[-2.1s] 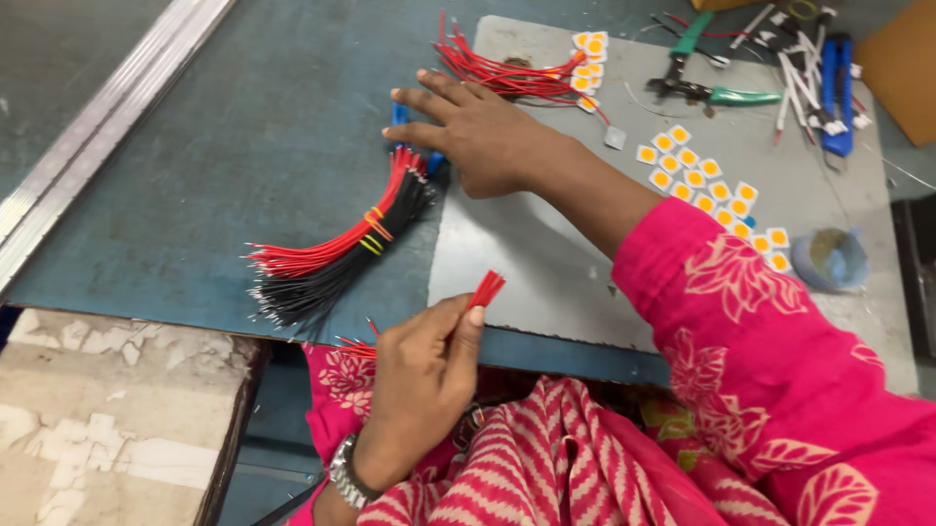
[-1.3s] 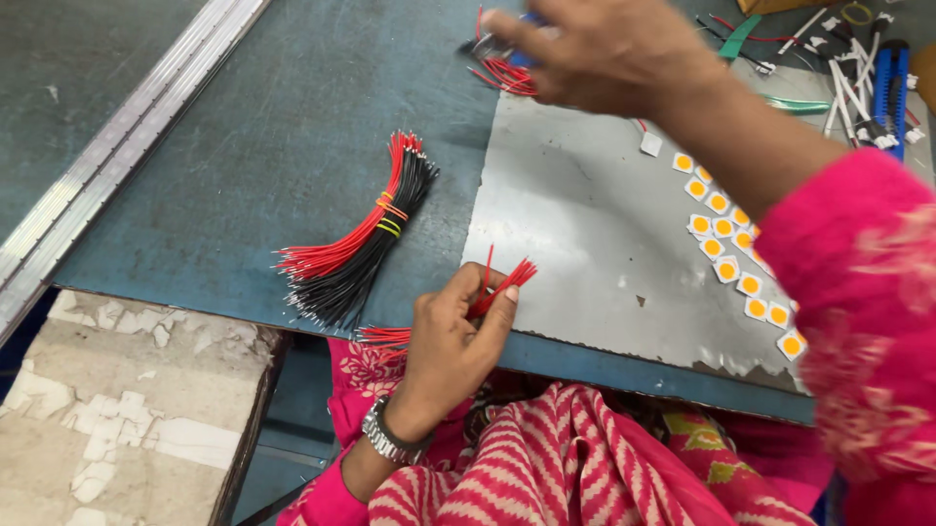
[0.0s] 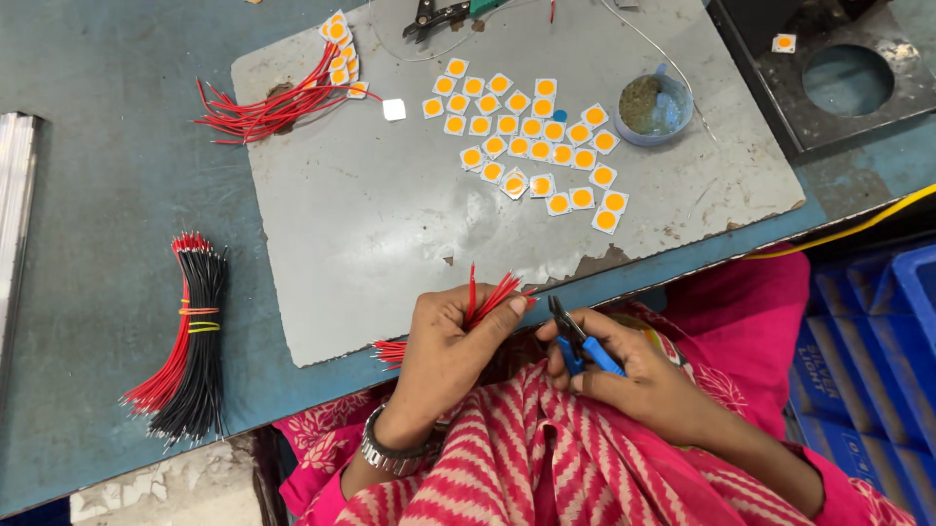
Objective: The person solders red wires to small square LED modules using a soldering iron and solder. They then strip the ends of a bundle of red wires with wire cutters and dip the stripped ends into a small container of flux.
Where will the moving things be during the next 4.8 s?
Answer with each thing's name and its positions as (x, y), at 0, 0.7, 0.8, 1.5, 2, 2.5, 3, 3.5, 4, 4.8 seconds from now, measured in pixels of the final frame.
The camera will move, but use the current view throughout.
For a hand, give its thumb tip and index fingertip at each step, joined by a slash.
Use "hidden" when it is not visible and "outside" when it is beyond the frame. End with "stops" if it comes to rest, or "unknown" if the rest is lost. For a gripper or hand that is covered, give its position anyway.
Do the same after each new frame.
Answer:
blue-handled wire cutters: (576, 342) (574, 345) (574, 344) (596, 328) (588, 332) (617, 328) (607, 329) (596, 336) (603, 328) (591, 322)
left hand: (516, 305)/(523, 317) (523, 307)/(530, 317) (523, 308)/(532, 318) (513, 282)/(515, 282) (519, 296)/(527, 295) (521, 290)/(526, 294) (519, 288)/(528, 293) (514, 290)/(522, 287) (521, 285)/(527, 284) (526, 289)/(532, 298)
right hand: (574, 382)/(545, 339) (567, 382)/(541, 341) (568, 382)/(542, 343) (591, 366)/(564, 323) (587, 367)/(556, 327) (604, 362)/(584, 309) (593, 367)/(569, 312) (586, 371)/(558, 324) (600, 353)/(568, 321) (584, 351)/(564, 329)

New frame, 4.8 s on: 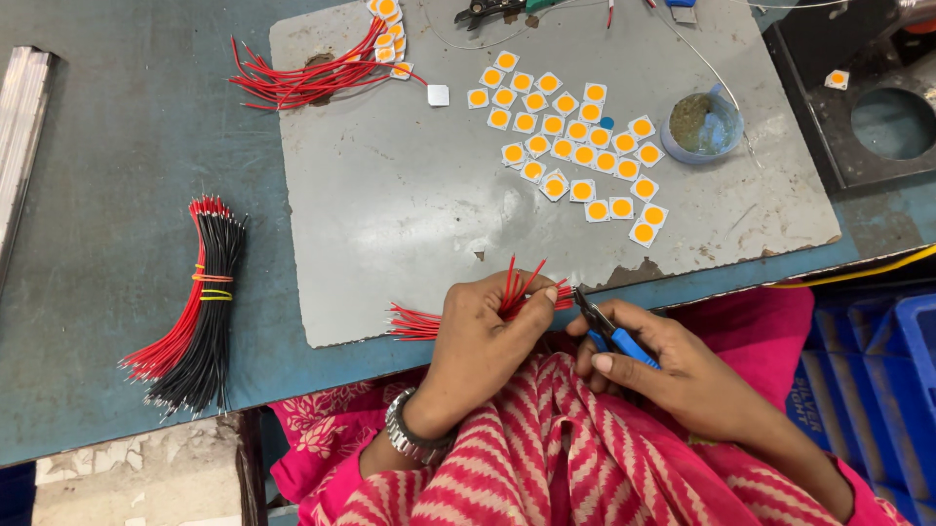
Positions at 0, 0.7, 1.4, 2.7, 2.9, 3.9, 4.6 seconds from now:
bundle of loose red wires: (510, 302) (508, 303) (511, 321) (511, 321) (516, 316) (471, 299) (456, 299)
left hand: (549, 293)/(551, 302) (546, 294)/(550, 306) (550, 322)/(561, 330) (547, 325)/(565, 336) (554, 316)/(561, 320) (499, 285)/(507, 300) (480, 271)/(488, 286)
right hand: (596, 361)/(575, 337) (593, 360)/(573, 338) (601, 377)/(581, 361) (588, 373)/(575, 363) (595, 370)/(580, 356) (597, 359)/(575, 335) (597, 361)/(574, 339)

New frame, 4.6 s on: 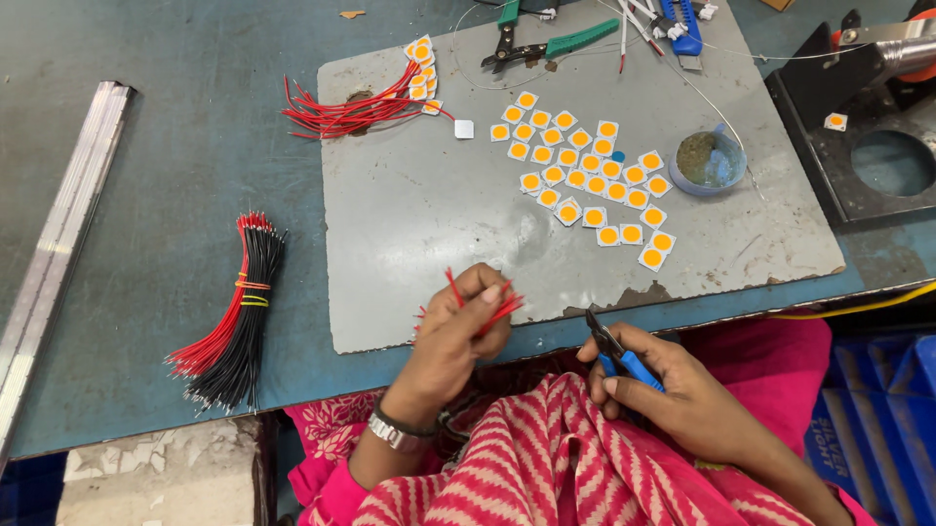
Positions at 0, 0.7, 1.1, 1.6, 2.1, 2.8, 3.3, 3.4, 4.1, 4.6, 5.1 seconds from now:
bundle of loose red wires: (472, 316) (502, 327) (529, 339) (404, 323) (386, 320) (438, 300) (512, 303) (528, 293) (549, 295) (544, 315) (550, 305)
blue-handled wire cutters: (614, 357) (624, 358) (655, 354) (552, 216) (393, 189) (368, 206) stops
left hand: (496, 290)/(504, 305) (549, 306)/(549, 317) (565, 318)/(559, 315) (425, 287)/(432, 284) (404, 289)/(412, 286) (450, 310)/(473, 300) (523, 317)/(534, 307) (526, 310)/(535, 302) (550, 318)/(556, 315) (552, 318)/(555, 315) (558, 312)/(563, 309)
right hand: (608, 385)/(586, 362) (618, 385)/(593, 360) (644, 382)/(620, 350) (547, 229)/(531, 208) (389, 214)/(392, 169) (481, 260)/(455, 247) (526, 295)/(498, 303) (543, 278)/(516, 290) (553, 303)/(550, 242) (557, 296)/(542, 282) (559, 292)/(543, 273)

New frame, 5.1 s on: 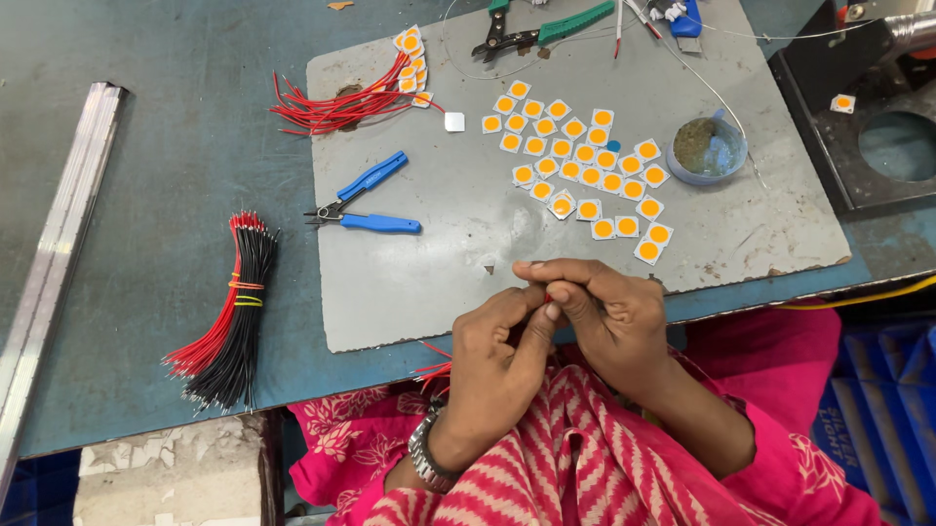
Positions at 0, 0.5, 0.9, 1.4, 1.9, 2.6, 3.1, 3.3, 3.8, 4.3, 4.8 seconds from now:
bundle of loose red wires: (546, 300) (554, 297) (542, 304) (548, 288) (541, 288) (539, 287) (532, 288) (533, 287) (529, 284) (528, 287) (509, 281)
left hand: (553, 307)/(560, 304) (552, 308)/(558, 291) (544, 311)/(545, 302) (539, 311)/(540, 308) (531, 312)/(526, 316) (531, 306)/(532, 300) (530, 302)/(534, 301) (531, 302)/(535, 296) (525, 298)/(530, 290) (530, 300)/(531, 306) (507, 297)/(504, 284)
right hand: (554, 287)/(538, 267) (567, 295)/(555, 247) (552, 293)/(529, 283) (547, 298)/(541, 254) (537, 295)/(531, 267) (541, 299)/(522, 284) (541, 298)/(519, 282) (544, 294)/(525, 284) (545, 294)/(521, 282) (534, 292)/(510, 280) (518, 278)/(493, 271)

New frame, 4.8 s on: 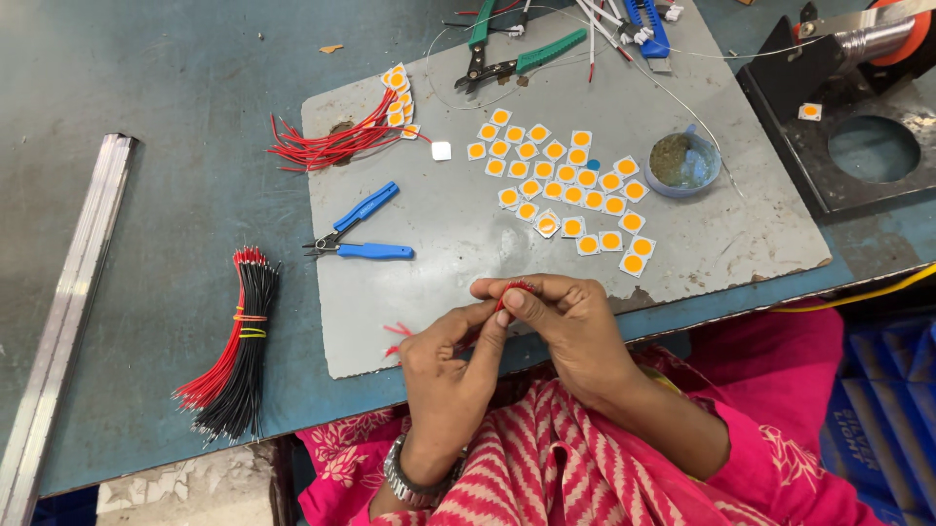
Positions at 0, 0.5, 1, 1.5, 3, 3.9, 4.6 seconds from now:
bundle of loose red wires: (503, 300) (504, 302) (607, 312) (692, 378) (771, 350) (619, 356) (531, 440)
left hand: (501, 315)/(498, 303) (513, 313)/(514, 315) (569, 368)/(583, 373) (606, 436)/(638, 398) (773, 372)/(766, 372) (621, 371)/(620, 379) (510, 461)/(529, 456)
right hand: (511, 297)/(488, 290) (513, 282)/(494, 273) (652, 237)/(628, 225) (780, 293)/(763, 299) (799, 325)/(805, 306) (632, 357)/(630, 303) (685, 213)/(785, 91)

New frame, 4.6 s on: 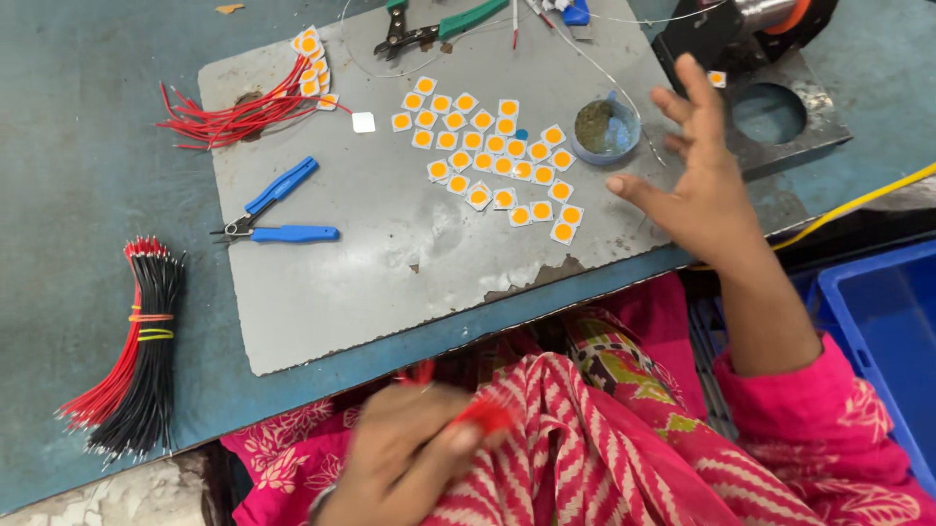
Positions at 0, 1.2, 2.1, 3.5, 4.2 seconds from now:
bundle of loose red wires: (475, 416) (534, 334) stops
small blue flux container: (604, 130) (567, 310) (549, 322) (557, 313) (576, 295)
left hand: (454, 439)/(474, 433) (533, 341)/(507, 374) (534, 349)/(515, 373) (527, 349)/(505, 368) (524, 349)/(507, 368)
right hand: (612, 183)/(695, 60) (558, 339)/(616, 264) (569, 342)/(600, 277) (560, 345)/(633, 240) (577, 324)/(660, 215)

